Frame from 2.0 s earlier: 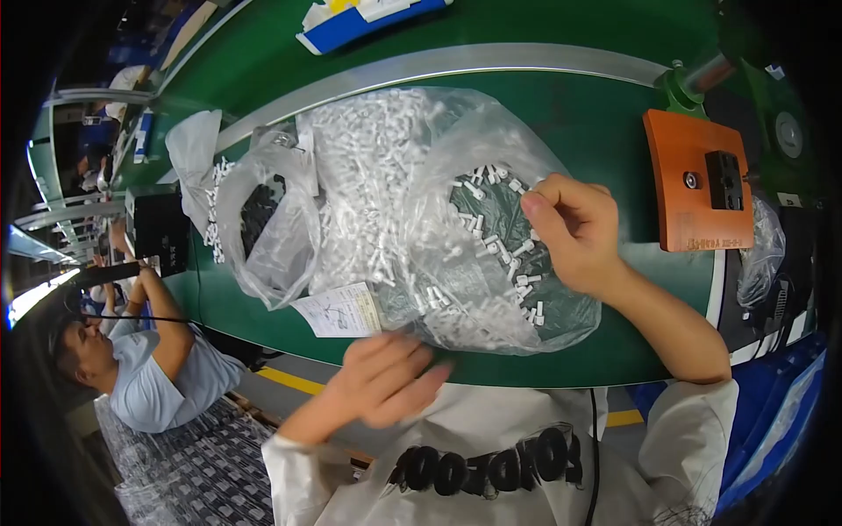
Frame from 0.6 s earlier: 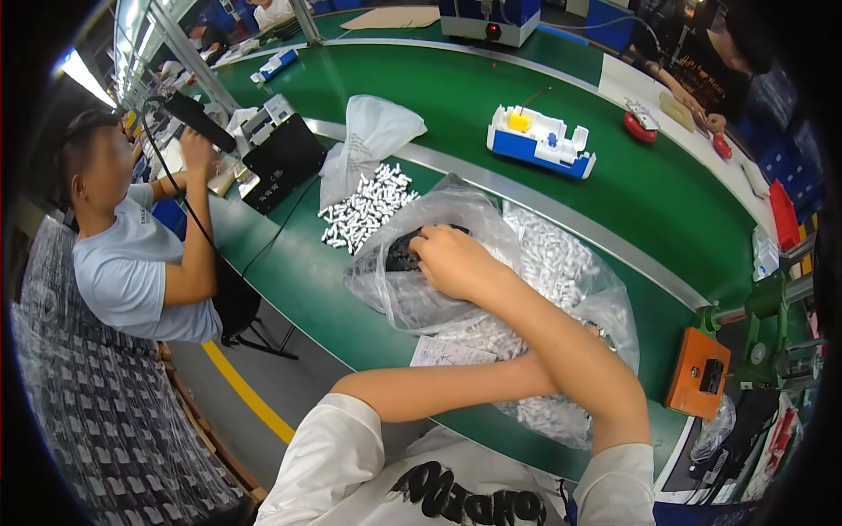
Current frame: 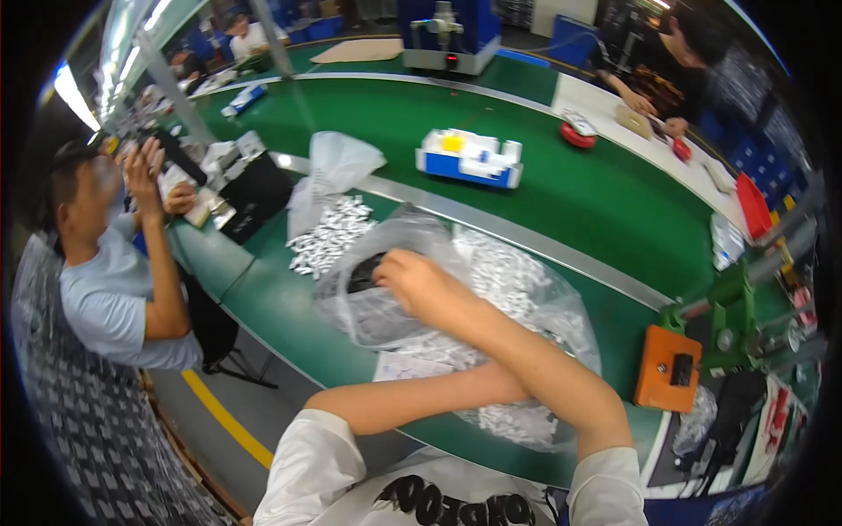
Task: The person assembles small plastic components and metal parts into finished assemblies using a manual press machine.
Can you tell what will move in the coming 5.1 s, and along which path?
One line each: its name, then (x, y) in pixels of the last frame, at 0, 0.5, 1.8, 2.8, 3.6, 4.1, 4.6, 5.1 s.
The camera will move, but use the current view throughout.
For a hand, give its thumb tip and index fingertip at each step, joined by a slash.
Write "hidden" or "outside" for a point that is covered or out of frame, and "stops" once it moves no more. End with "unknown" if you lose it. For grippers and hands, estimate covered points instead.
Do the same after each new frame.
small white plastic pin: hidden hidden (576, 370) (572, 369) (567, 358) stops
left hand: (547, 380)/(561, 356) (552, 372)/(566, 360) (576, 377)/(583, 367) (572, 378)/(578, 367) (566, 366)/(573, 357) (563, 362)/(569, 354) (562, 361)/(570, 353) (568, 366)/(576, 356)
right hand: (387, 286)/(383, 279) (604, 360)/(602, 350) (581, 380)/(585, 373) (580, 380)/(587, 374) (581, 376)/(586, 374) (647, 420)/(651, 415) (686, 433)/(688, 425) (686, 424)/(688, 427)

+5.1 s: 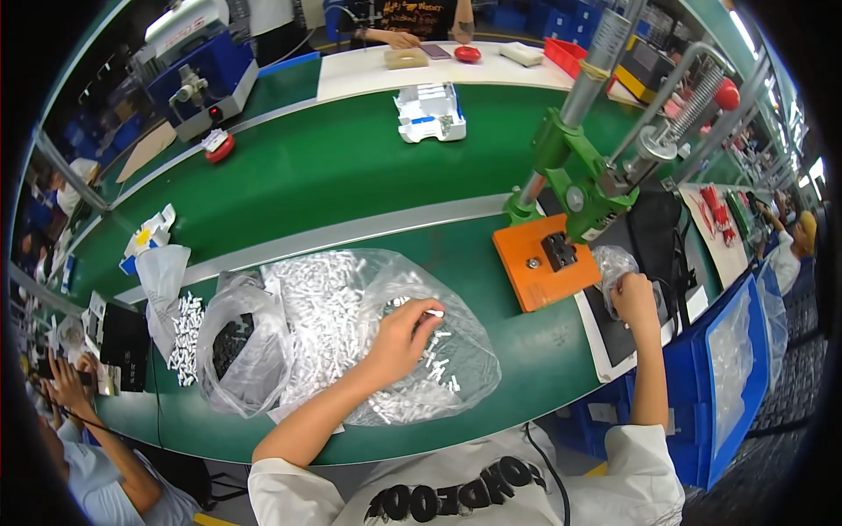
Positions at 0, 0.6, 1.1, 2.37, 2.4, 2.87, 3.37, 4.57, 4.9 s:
small white plastic pin: (434, 313) (436, 308) (426, 304) (428, 307) (428, 307) (436, 314) (438, 314) (446, 329) (448, 328)
left hand: (437, 321)/(438, 308) (441, 317)/(442, 303) (430, 309)/(434, 301) (431, 316)/(435, 305) (431, 316)/(435, 306) (436, 323)/(442, 311) (440, 324)/(442, 311) (445, 337)/(445, 325) (448, 338)/(448, 326)
right hand: (617, 286)/(621, 286) (622, 296)/(629, 294) (454, 334)/(455, 325) (467, 310)/(463, 313) (467, 310)/(463, 312) (468, 320)/(469, 316) (463, 317)/(454, 311) (457, 337)/(454, 331) (459, 337)/(458, 329)

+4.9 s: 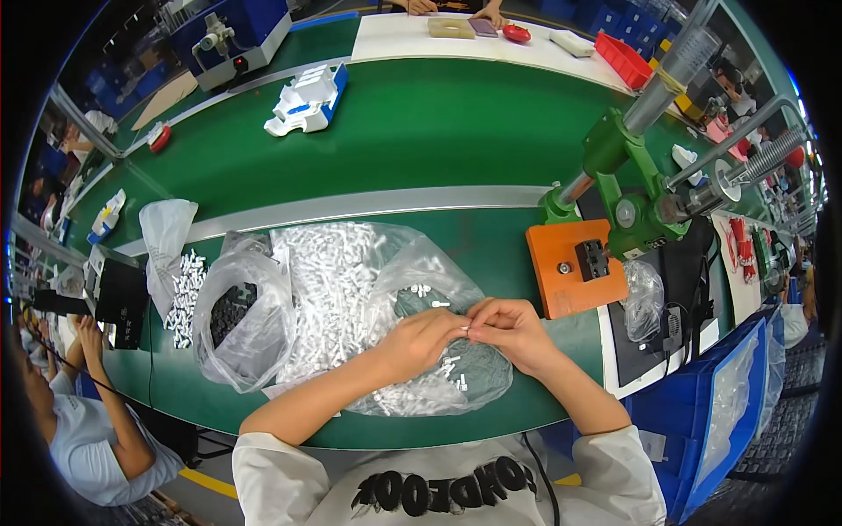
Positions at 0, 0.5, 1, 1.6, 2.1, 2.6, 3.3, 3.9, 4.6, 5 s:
small white plastic pin: (466, 327) (467, 328) (463, 317) (460, 316) (464, 321) (579, 279) (591, 258) stops
metal press lever with red knob: (774, 104) (774, 104) (774, 104) (774, 104) (774, 104) (774, 104) (774, 104) (774, 104) (704, 301) (684, 302)
left hand: (462, 334)/(465, 322) (461, 334)/(465, 320) (458, 321)/(463, 309) (449, 317)/(455, 307) (451, 324)/(453, 314) (563, 281)/(564, 271) (564, 269)/(578, 254) (422, 335)/(429, 326) (418, 338)/(425, 328) (429, 341)/(435, 333)
right hand: (474, 335)/(474, 327) (475, 332)/(476, 323) (480, 313)/(477, 303) (563, 346)/(557, 344) (580, 355)/(576, 351) (565, 363)/(562, 361) (563, 364)/(560, 362) (691, 302)/(695, 286) (752, 356)/(734, 365) (702, 367)/(708, 347)

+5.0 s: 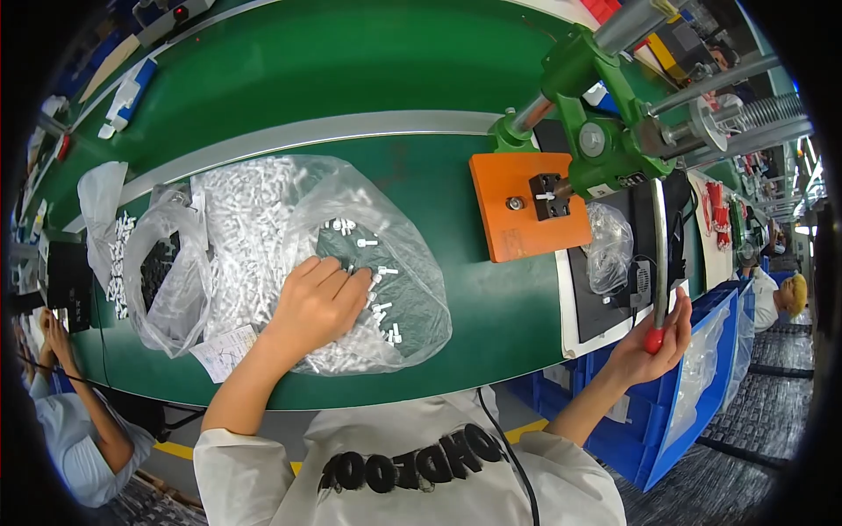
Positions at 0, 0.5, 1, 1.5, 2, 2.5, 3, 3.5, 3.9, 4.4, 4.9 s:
small white plastic pin: (546, 197) (546, 197) (546, 197) (529, 202) (511, 206) (279, 275) (163, 279) hidden hidden hidden hidden
left hand: (359, 285)/(364, 276) (359, 288)/(362, 276) (362, 273)/(362, 266) (363, 283)/(351, 287) (378, 277)/(359, 279) (366, 275)/(366, 265) (366, 267)/(372, 247) (370, 255)/(367, 249) (365, 270)/(361, 259) (353, 269)/(348, 255) (338, 268)/(344, 256)
right hand: (674, 332)/(682, 312) (696, 331)/(683, 338) (768, 167)/(772, 133) (538, 208)/(540, 189) (529, 219)/(522, 208) (303, 274)/(299, 266) (170, 282)/(166, 270) (113, 271)/(98, 249) (375, 257)/(361, 243) (534, 303)/(527, 298) (603, 272)/(604, 265)

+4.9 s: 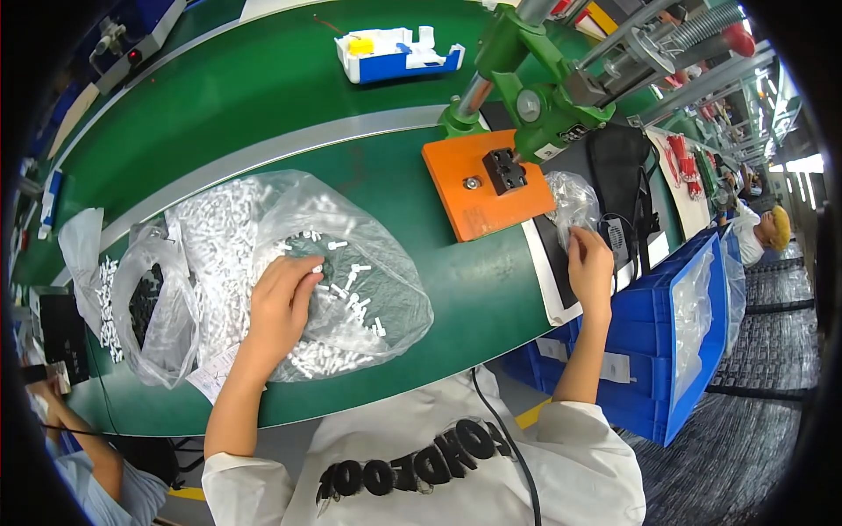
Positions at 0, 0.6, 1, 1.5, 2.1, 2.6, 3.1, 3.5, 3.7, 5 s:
small white plastic pin: (317, 268) (325, 272) (315, 266) hidden hidden hidden hidden (339, 270) (341, 275) (335, 283)
left hand: (313, 275)/(317, 262) (323, 281)/(323, 263) (309, 272)/(308, 255) (301, 267)/(308, 242) (332, 262)/(324, 234) (330, 266)/(330, 250) (315, 257)/(308, 236) (331, 279)/(332, 263) (332, 288)/(333, 268) (335, 294)/(330, 275)
right hand: (574, 237)/(574, 230) (571, 226)/(574, 227) (473, 266)/(468, 250) (343, 266)/(335, 256) (187, 318)/(167, 315) (169, 283)/(162, 283) (267, 239)/(260, 231) (355, 270)/(349, 264) (354, 268)/(348, 264) (347, 281)/(347, 278)

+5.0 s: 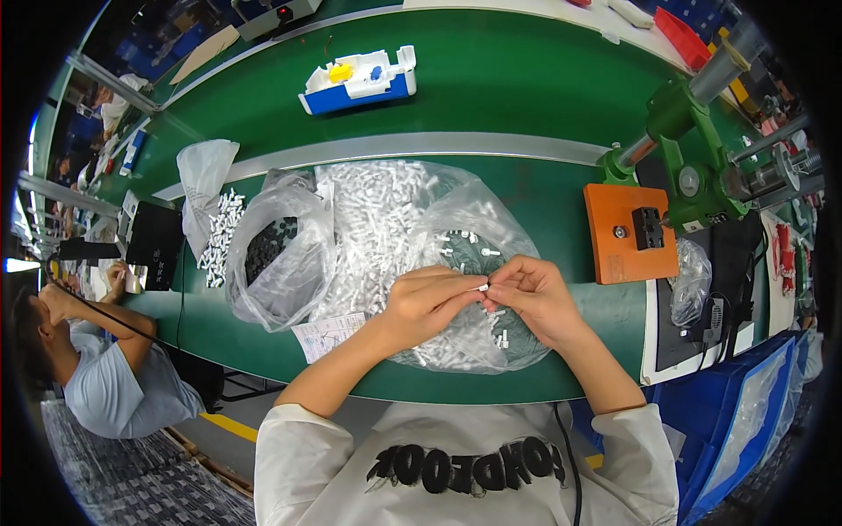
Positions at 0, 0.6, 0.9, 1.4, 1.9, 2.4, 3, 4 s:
small white plastic pin: (482, 287) (468, 277) (467, 280) (483, 289) (489, 285) (492, 293) hidden (499, 306)
left hand: (478, 296)/(481, 278) (466, 280)/(471, 268) (464, 283)/(470, 270) (471, 294)/(481, 282) (481, 290)/(488, 279) (486, 299)/(492, 286) (485, 313)/(496, 297) (492, 315)/(495, 302)
right hand: (493, 288)/(492, 285) (604, 311)/(599, 304) (688, 302)/(688, 299) (682, 289)/(686, 291) (684, 290)/(690, 290) (626, 316)/(625, 319) (534, 307)/(531, 310) (505, 308)/(507, 300)

